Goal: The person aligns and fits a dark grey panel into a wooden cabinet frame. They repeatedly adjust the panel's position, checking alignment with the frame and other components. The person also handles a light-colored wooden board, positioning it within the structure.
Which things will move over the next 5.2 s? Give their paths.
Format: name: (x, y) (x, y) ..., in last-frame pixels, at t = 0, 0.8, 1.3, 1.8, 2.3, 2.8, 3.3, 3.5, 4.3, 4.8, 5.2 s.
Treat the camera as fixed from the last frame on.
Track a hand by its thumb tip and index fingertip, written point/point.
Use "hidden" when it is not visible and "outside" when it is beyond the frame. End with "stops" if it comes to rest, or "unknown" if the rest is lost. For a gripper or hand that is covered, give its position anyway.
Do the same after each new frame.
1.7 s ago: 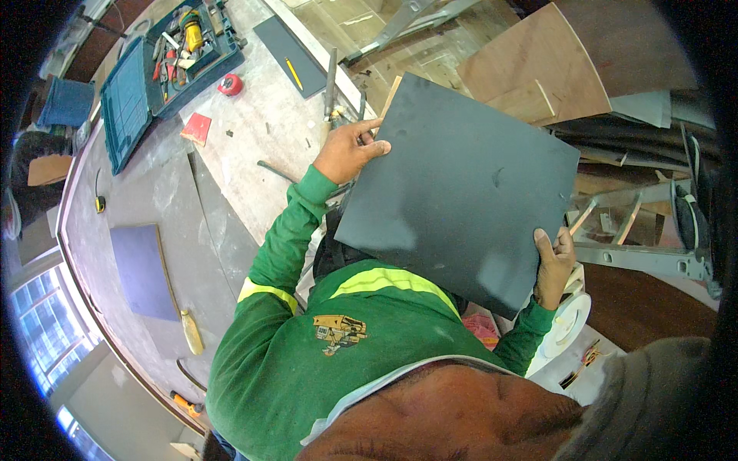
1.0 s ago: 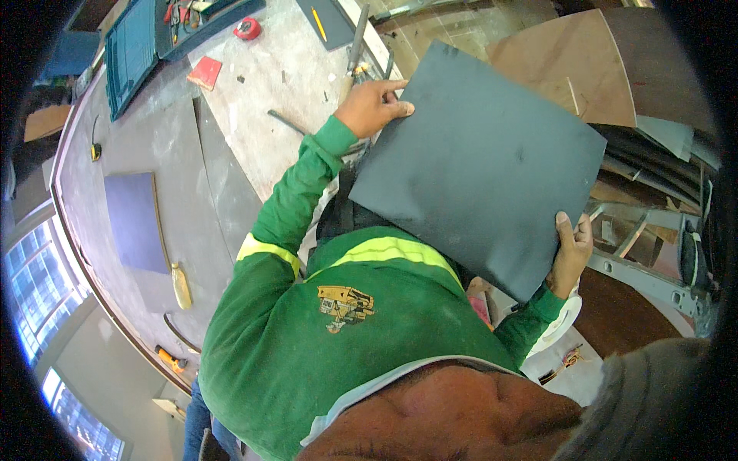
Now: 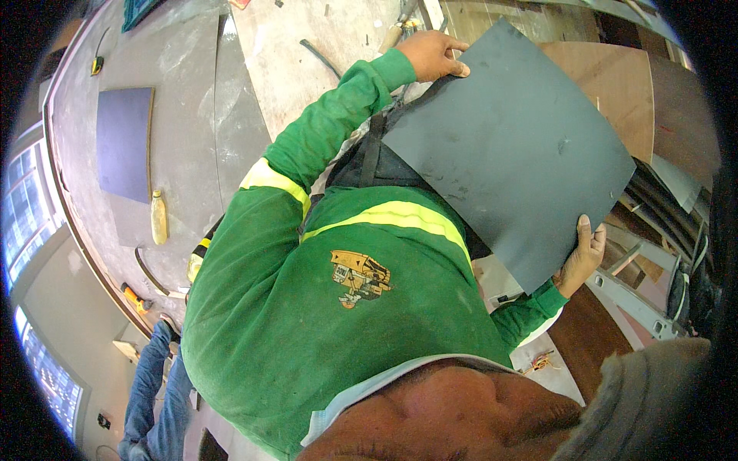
dark grey laminate sheet: (512, 152) (512, 153) (518, 153) (521, 146) (519, 164) (496, 160) (496, 146) (496, 144) (495, 140) stops
left hand: (468, 73)/(465, 48) (470, 74)/(466, 48) (468, 79)/(467, 53) (464, 82)/(462, 56) (450, 70)/(450, 48) (448, 59)/(445, 35) (452, 59)/(446, 34) (447, 56)/(440, 32) stops
right hand: (586, 215)/(586, 218) (584, 216)/(585, 223) (578, 225)/(581, 223) (566, 229)/(569, 237) (586, 228)/(589, 219) (559, 214)/(564, 202) (548, 194)/(549, 179) (549, 190)/(548, 177) (546, 187)/(546, 176) (541, 186)/(545, 181) (542, 181)/(543, 176)

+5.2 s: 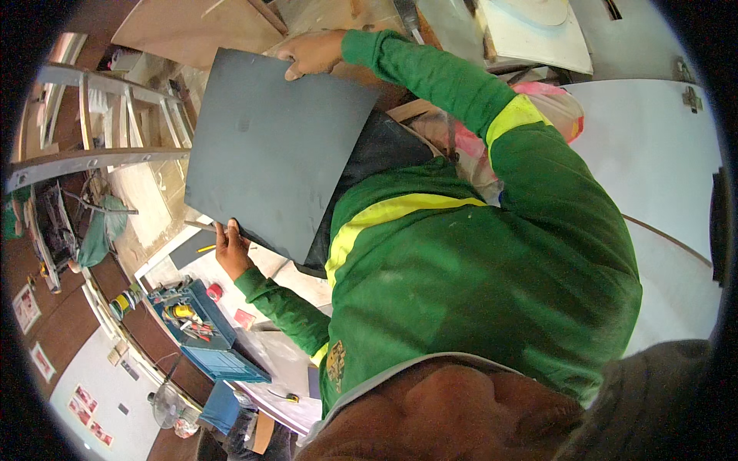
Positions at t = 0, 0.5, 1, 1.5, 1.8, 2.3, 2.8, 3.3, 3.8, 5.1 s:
dark grey laminate sheet: (277, 150) (275, 149) (266, 148) (262, 151) (276, 149) (271, 154) (265, 154) (266, 164) (263, 160) (277, 144)
left hand: (230, 222)/(222, 218) (232, 223)/(221, 218) (238, 222)/(227, 222) (245, 222)/(233, 220) (235, 222)/(225, 219) (230, 224)/(218, 221) (229, 224)/(219, 220) (236, 219)/(225, 216) (249, 211)/(237, 211) (247, 195)/(231, 195)
right hand: (288, 80)/(289, 69) (290, 78)/(287, 63) (298, 75)/(289, 62) (304, 69)/(305, 58) (292, 77)/(286, 55) (285, 78)/(283, 67) (286, 78)/(291, 72) (234, 104)/(220, 94) (220, 109)/(206, 110) (279, 67)/(277, 74)

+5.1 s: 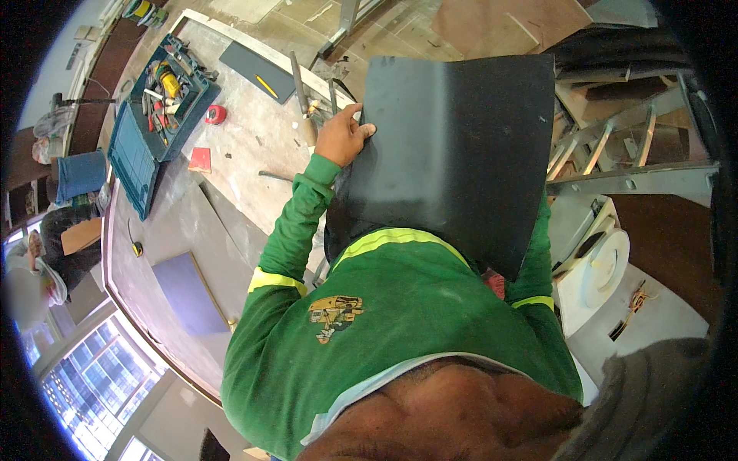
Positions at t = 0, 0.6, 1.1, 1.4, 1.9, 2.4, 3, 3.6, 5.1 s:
dark grey laminate sheet: (450, 156) (453, 155) (450, 154) (452, 152) (460, 159) (431, 139) (445, 131) (498, 95) (497, 110)
left hand: (372, 129)/(360, 107) (370, 127)/(358, 105) (367, 121)/(354, 100) (361, 107)/(348, 73) (478, 61)/(469, 57) (411, 42)/(405, 47) (406, 34)/(407, 41) outside (469, 35)/(450, 14)
right hand: (527, 152)/(515, 145) (520, 153)/(505, 143) (512, 149)/(498, 138) (513, 149)/(497, 136) (510, 153)/(495, 139) (504, 109)/(491, 101) (529, 121)/(519, 112) (632, 65)/(609, 47) (579, 145)/(567, 127)

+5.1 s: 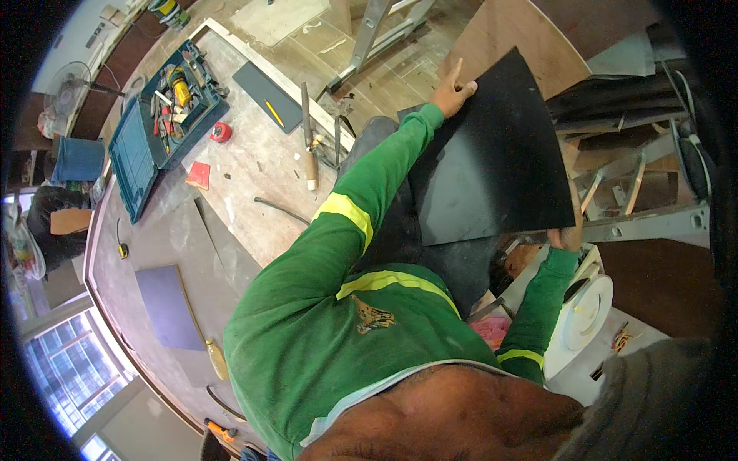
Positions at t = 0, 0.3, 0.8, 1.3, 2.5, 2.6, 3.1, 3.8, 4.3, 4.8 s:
dark grey laminate sheet: (496, 161) (502, 168) (474, 157) (460, 152) (468, 147) (480, 134) (457, 127) (444, 130) (455, 101) (457, 117)
light plywood board: (572, 190) (568, 210) (543, 166) (520, 168) (537, 173) (549, 168) (524, 136) (485, 194) (516, 119) (520, 128)
left hand: (478, 85)/(462, 63) (513, 123)/(486, 83) (505, 233)/(507, 177) (493, 190)/(498, 164) (520, 182)/(507, 161) (535, 166)/(521, 147) (513, 141)/(499, 122) (508, 126)/(501, 104) (501, 141)/(494, 120) (496, 126)/(489, 118)
right hand: (571, 198)/(561, 180) (559, 213)/(557, 195) (526, 210)/(516, 193) (518, 179)/(515, 168) (577, 162)/(568, 152) (597, 149)/(585, 137) (539, 99)/(533, 98) (376, 123)/(378, 97) (294, 212)/(280, 188) (527, 109)/(552, 102)

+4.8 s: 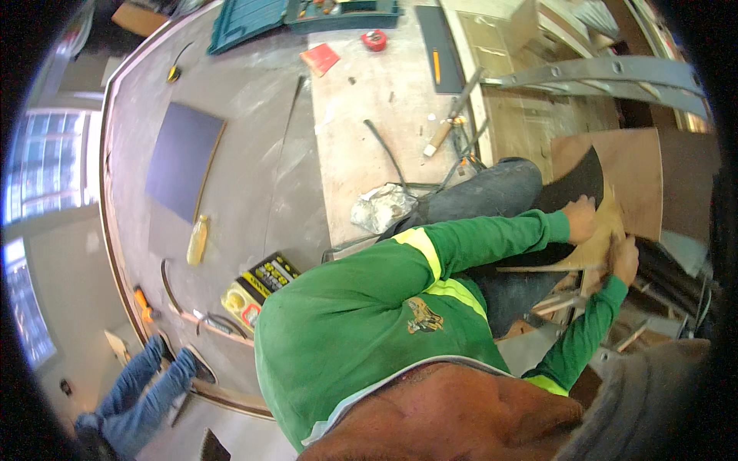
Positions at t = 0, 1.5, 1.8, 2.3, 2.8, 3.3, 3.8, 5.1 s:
dark grey laminate sheet: (567, 194) (564, 246) (580, 245) (587, 237) (575, 229) (576, 243) (586, 227) (571, 193)
light plywood board: (600, 236) (566, 273) (572, 280) (578, 279) (565, 268) (572, 283) (578, 264) (570, 210)
metal try square: hidden (478, 352) (463, 333) (552, 347) (557, 226) (506, 295) (529, 308) (581, 225)
left hand: (590, 223)/(587, 213) (571, 256)/(574, 243) (572, 267)/(575, 254) (567, 268)/(575, 257) (547, 253)/(561, 239) (557, 260)/(575, 246) (577, 241)/(589, 231) (554, 192)/(571, 165)
right hand: (614, 228)/(629, 236) (522, 328)/(521, 332) (452, 337)/(458, 335) (550, 343)/(550, 335) (556, 216)/(553, 214) (502, 285)/(506, 267) (517, 311)/(526, 295) (566, 222)/(567, 228)

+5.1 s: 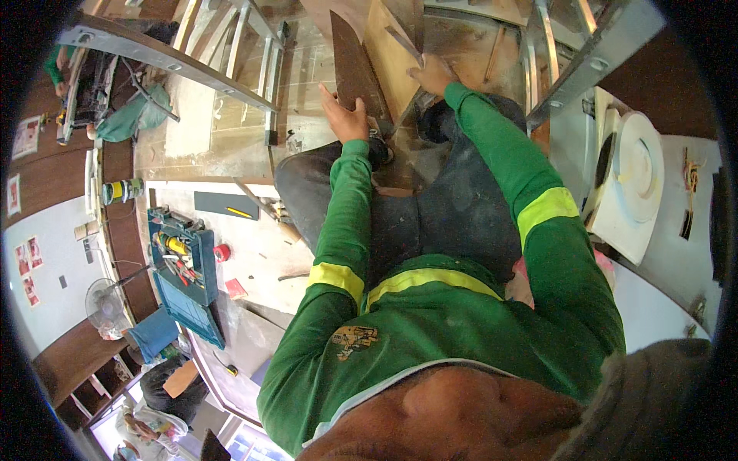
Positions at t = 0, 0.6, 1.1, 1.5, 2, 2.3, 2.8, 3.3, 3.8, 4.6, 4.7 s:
dark grey laminate sheet: (357, 75) (357, 89) (363, 84) (357, 87) (348, 83) (346, 80) (347, 80) (348, 88) (349, 86) (352, 103) (353, 101)
light plywood board: (394, 60) (393, 74) (385, 80) (385, 73) (392, 72) (400, 74) (396, 65) (407, 86) (403, 75) (409, 81) (407, 81)
metal try square: (409, 52) (421, 87) (403, 92) (394, 91) (402, 98) (393, 96) (399, 113) (404, 128) (385, 84) (393, 107) (399, 118)
left hand: (357, 98)/(317, 83) (384, 123)/(367, 105) (378, 108)/(374, 98) (374, 105)/(370, 100) (395, 75)/(380, 60) (396, 71)/(383, 59) (404, 70)/(387, 60) (404, 76)/(385, 57) (372, 81)/(385, 59) (371, 90)/(389, 62) (372, 88)/(388, 59)
right hand: (407, 70)/(420, 62) (425, 100)/(438, 89) (396, 104)/(413, 105) (385, 106)/(407, 100) (407, 121)/(412, 117) (405, 118)/(408, 107) (380, 88)/(380, 82) (415, 140)/(419, 139) (395, 103)/(395, 92) (404, 127)/(407, 117) (409, 137)/(412, 126)

